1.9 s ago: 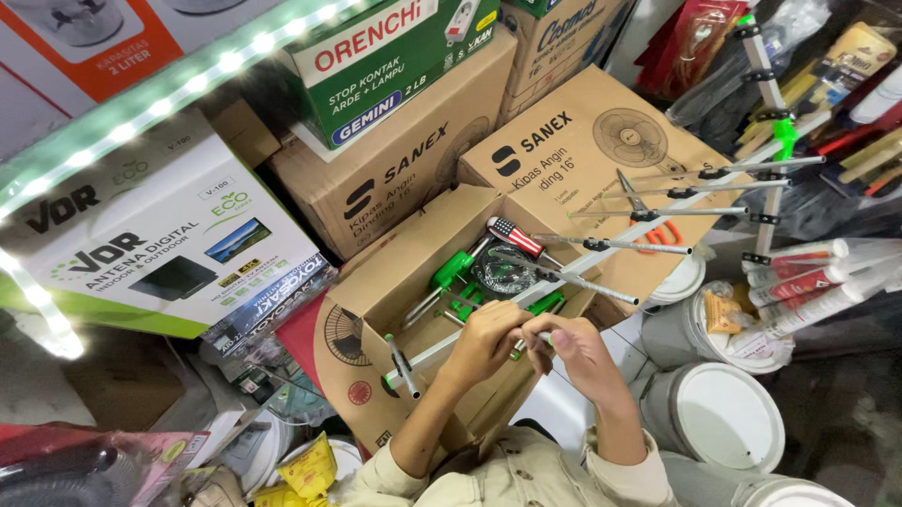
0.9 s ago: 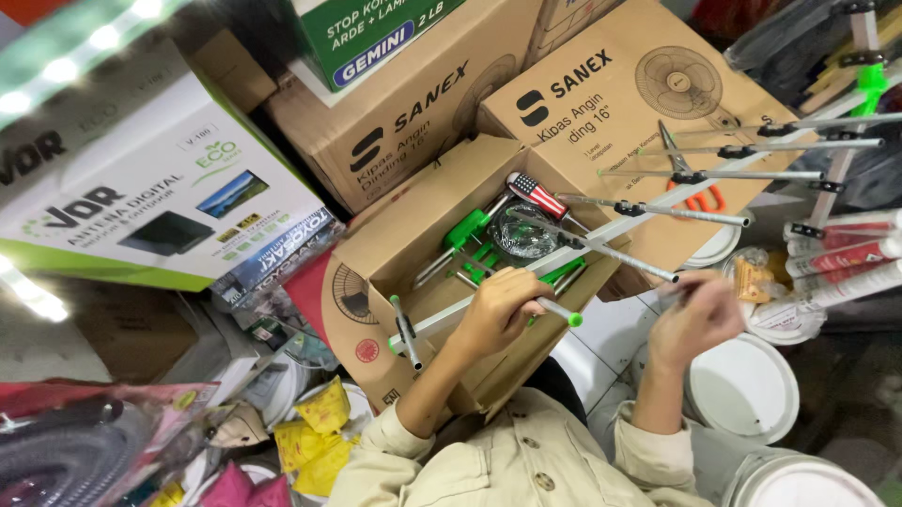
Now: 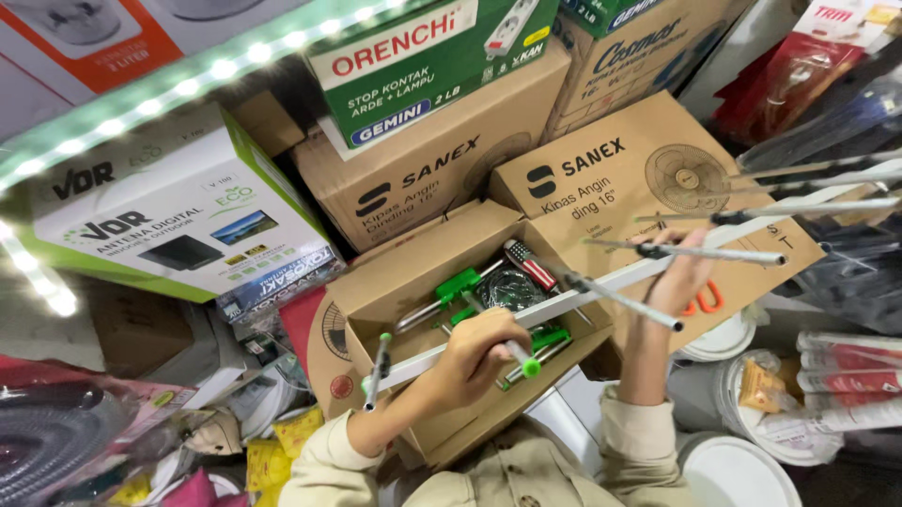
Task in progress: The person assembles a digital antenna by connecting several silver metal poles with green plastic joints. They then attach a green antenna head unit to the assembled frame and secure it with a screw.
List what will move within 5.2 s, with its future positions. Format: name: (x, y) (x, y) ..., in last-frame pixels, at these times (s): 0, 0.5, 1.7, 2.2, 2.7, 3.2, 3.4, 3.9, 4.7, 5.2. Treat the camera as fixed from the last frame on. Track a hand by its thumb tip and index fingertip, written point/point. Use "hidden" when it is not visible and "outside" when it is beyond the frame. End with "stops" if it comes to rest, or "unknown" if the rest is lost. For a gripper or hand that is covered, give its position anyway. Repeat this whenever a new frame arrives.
silver antenna frame with cross rods: (655, 263) (661, 225) (660, 251) (651, 240) (654, 240) (656, 251) (654, 248) (653, 244) (648, 257) (650, 258)
small green end cap: (530, 368) hidden (622, 330) (638, 327) (636, 325) (634, 325) (629, 323) (629, 318) (640, 332) (646, 333)
left hand: (513, 352)/(522, 347) (460, 373)/(462, 363) (472, 381)/(486, 362) (472, 369)/(484, 362) (468, 366)/(483, 362) (469, 370)/(484, 364) (467, 369)/(485, 362) (470, 366)/(485, 362) (475, 382)/(488, 373) (481, 381)/(491, 371)
right hand: (702, 231)/(687, 233) (707, 197)/(734, 182) (593, 337)/(593, 326) (551, 335)/(540, 325) (551, 341)/(536, 329) (546, 339)/(529, 326) (549, 338)/(531, 324) (551, 335)/(541, 327) (511, 394)/(506, 390) (491, 395)/(492, 380)

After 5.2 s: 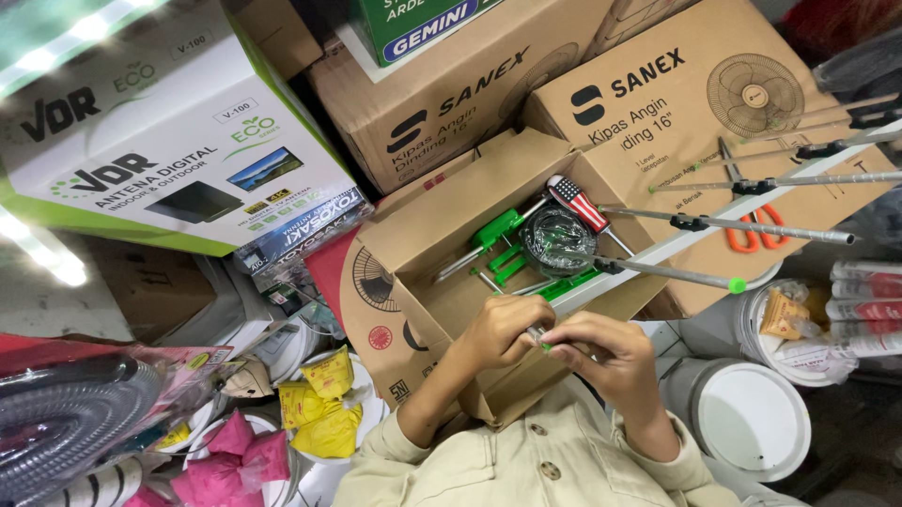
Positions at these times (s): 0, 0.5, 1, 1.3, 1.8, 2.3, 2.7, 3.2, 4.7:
silver antenna frame with cross rods: (751, 201) (751, 204) (749, 206) (756, 205) (754, 205) (722, 200) (690, 214) (649, 220) (597, 221)
small green end cap: (737, 286) (736, 290) (722, 291) (714, 290) (693, 277) (611, 240) (499, 257) (481, 247) (402, 332)
small green end cap: (545, 345) (544, 345) (534, 341) (528, 338) (518, 333) (439, 319) (349, 331) (341, 293) (313, 360)
left hand: (542, 336)/(546, 324) (538, 333)/(545, 321) (539, 341)/(533, 325) (533, 339)/(533, 324) (516, 337)/(509, 324) (448, 325)/(452, 319) (349, 338)/(382, 333) (458, 407)/(440, 403) (524, 270)/(521, 242)
right hand: (551, 350)/(551, 335) (549, 348)/(533, 342) (535, 343)/(529, 350) (530, 342)/(521, 349) (725, 242)/(698, 233) (730, 192)/(722, 185) (666, 223)/(664, 203) (649, 224)/(652, 202) (579, 294)/(566, 274)

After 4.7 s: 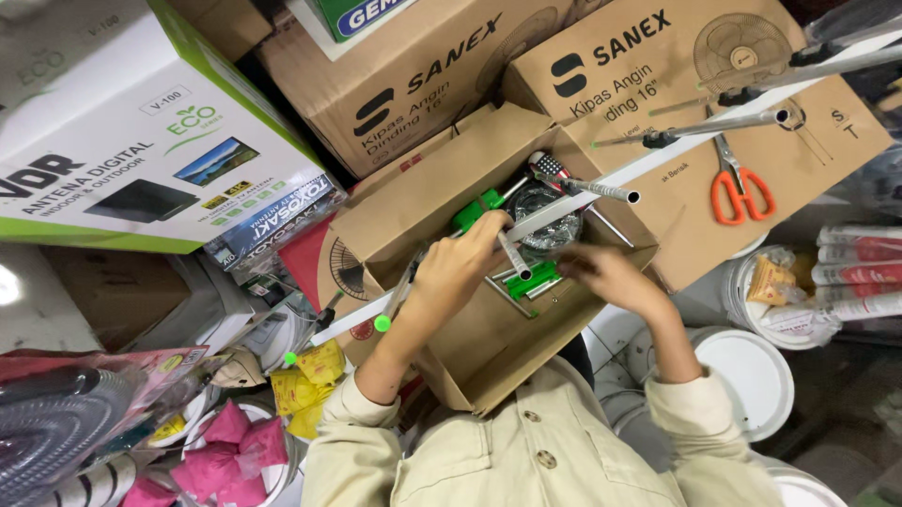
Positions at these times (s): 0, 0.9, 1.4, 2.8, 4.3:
small green end cap: (382, 324) (395, 342) (403, 332) (416, 326) (418, 324)
small green end cap: (290, 358) (299, 366) (308, 363) stops
right hand: (568, 273)/(554, 253) (533, 320)/(530, 315) (538, 322)/(522, 321) (577, 289)/(579, 274) (536, 284)/(538, 306)

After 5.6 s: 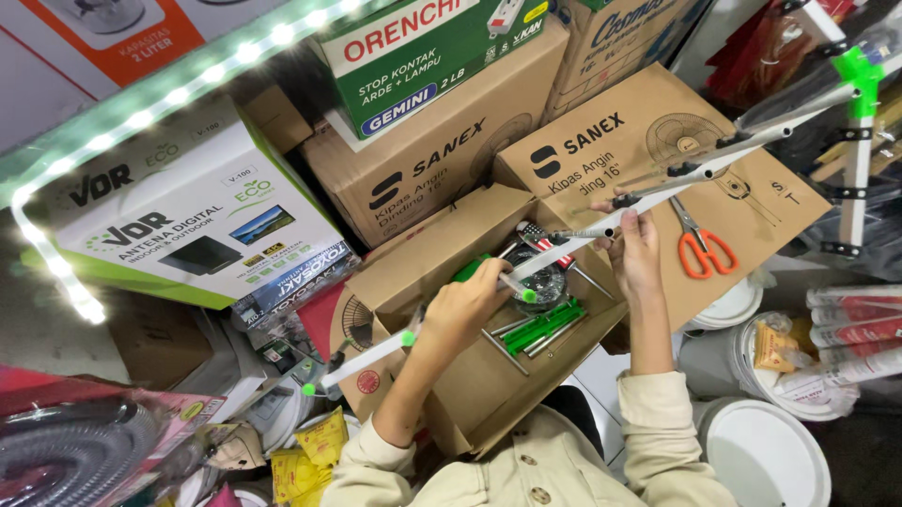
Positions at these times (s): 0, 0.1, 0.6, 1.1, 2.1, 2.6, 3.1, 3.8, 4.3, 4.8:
silver antenna frame with cross rods: (578, 242) (573, 246) (549, 271) (543, 277) (484, 297) (483, 298) (487, 286) (467, 288) (473, 291) (491, 306)
small green end cap: (407, 338) (384, 333) (304, 407) (382, 337) (289, 415) (290, 422) (270, 397) (247, 391) (258, 396) (306, 437)
small green end cap: (309, 389) (286, 385) (194, 453) (204, 437) (212, 476) (227, 471) (194, 454) (183, 442) (188, 446) (230, 477)
small green end cap: (528, 296) (516, 292) (467, 350) (555, 288) (415, 355) (406, 367) (401, 341) (374, 341) (385, 346) (424, 383)
left hand: (512, 293)/(502, 273) (505, 296)/(498, 273) (465, 333)/(455, 302) (508, 316)/(483, 297) (482, 375)/(457, 362) (477, 314)/(466, 267) (491, 299)/(467, 250) (476, 298)/(446, 250) (482, 303)/(455, 254) (497, 322)/(481, 272)
right hand: (634, 210)/(620, 193) (637, 211)/(626, 190) (608, 240)/(600, 215) (631, 234)/(614, 217) (536, 260)/(531, 242) (543, 277)/(532, 255) (502, 323)/(486, 320) (463, 314)/(462, 315) (522, 309)/(515, 302) (535, 310)/(543, 296)

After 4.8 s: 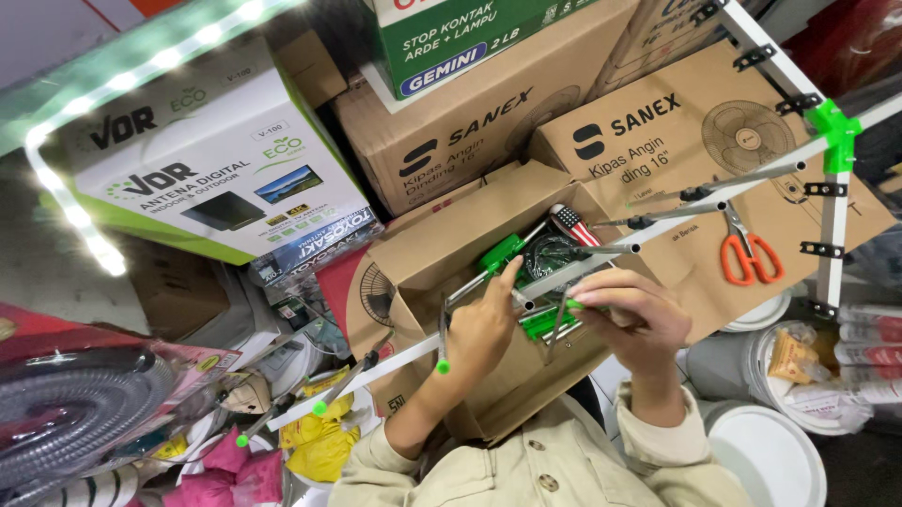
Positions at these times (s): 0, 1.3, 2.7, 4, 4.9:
silver antenna frame with cross rods: (519, 296) (513, 305) (514, 296) (520, 276) (513, 284)
small green end cap: (320, 408) (324, 418) (306, 402) (268, 337) (272, 352)
small green end cap: (242, 441) (238, 457) (218, 434) (181, 391) (193, 394)
small green end cap: (443, 366) (448, 372) (436, 365) (420, 304) (416, 322)
small green end cap: (574, 303) (533, 310) (528, 306) (525, 248) (516, 265)
coiled black cable in plastic wrap: (555, 263) (555, 263) (555, 263) (518, 324) (484, 369)
left hand: (522, 312)/(513, 259) (521, 312)/(515, 262) (516, 307)/(513, 257) (524, 289)/(514, 228) (515, 292)/(511, 236)
right hand: (573, 307)/(585, 294) (535, 324)/(538, 313) (601, 331)/(588, 304) (545, 373)/(528, 316) (538, 280)/(528, 268)

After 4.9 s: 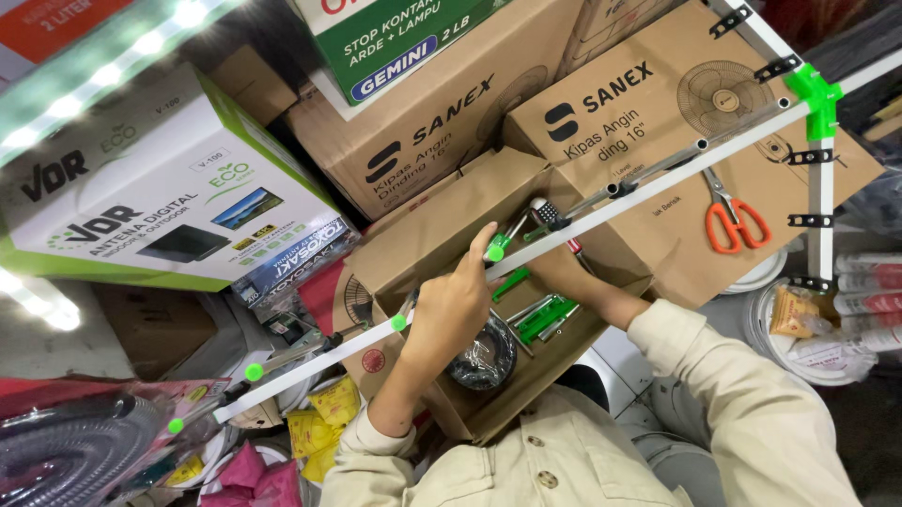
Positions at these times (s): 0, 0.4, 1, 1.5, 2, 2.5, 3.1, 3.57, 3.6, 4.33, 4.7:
silver antenna frame with cross rods: (493, 272) (493, 274) (488, 267) (488, 271) (502, 292) (514, 295) (513, 297) (510, 299) (510, 299) (506, 294) (509, 288)
small green end cap: (254, 372) (252, 379) (246, 363) (253, 371) (289, 430) (302, 444) (299, 442) (297, 444) (297, 444) (292, 430) (288, 417)
small green end cap: (176, 425) (176, 431) (170, 420) (180, 420) (211, 460) (218, 476) (217, 478) (223, 477) (224, 476) (219, 463) (211, 459)
small green end cap: (399, 323) (395, 330) (390, 314) (391, 322) (419, 380) (431, 391) (426, 387) (421, 390) (421, 390) (415, 379) (412, 367)
small green end cap: (495, 252) (490, 260) (486, 245) (484, 254) (508, 313) (519, 323) (513, 320) (506, 323) (506, 323) (501, 314) (499, 303)
small green end cap: hidden hidden hidden hidden (639, 303) (651, 268) (627, 262) (618, 265) (616, 264) (608, 253) (608, 245)
left hand: (497, 280)/(485, 224) (491, 282)/(480, 226) (494, 275)/(479, 219) (493, 281)/(478, 226) (493, 307)/(498, 260) (498, 314)/(505, 264) (500, 314)/(500, 264) (498, 318)/(498, 267) (499, 319)/(498, 268) (485, 307)/(493, 260) (486, 300)/(494, 253)
right hand: (529, 260)/(518, 249) (529, 264)/(518, 252) (542, 286)/(544, 278) (573, 266)/(571, 260) (642, 308)/(654, 291) (654, 270)/(668, 258) (633, 270)/(640, 255) (640, 261)/(591, 270) (638, 263)/(590, 274) (652, 286)/(613, 256) (714, 207)/(705, 188)

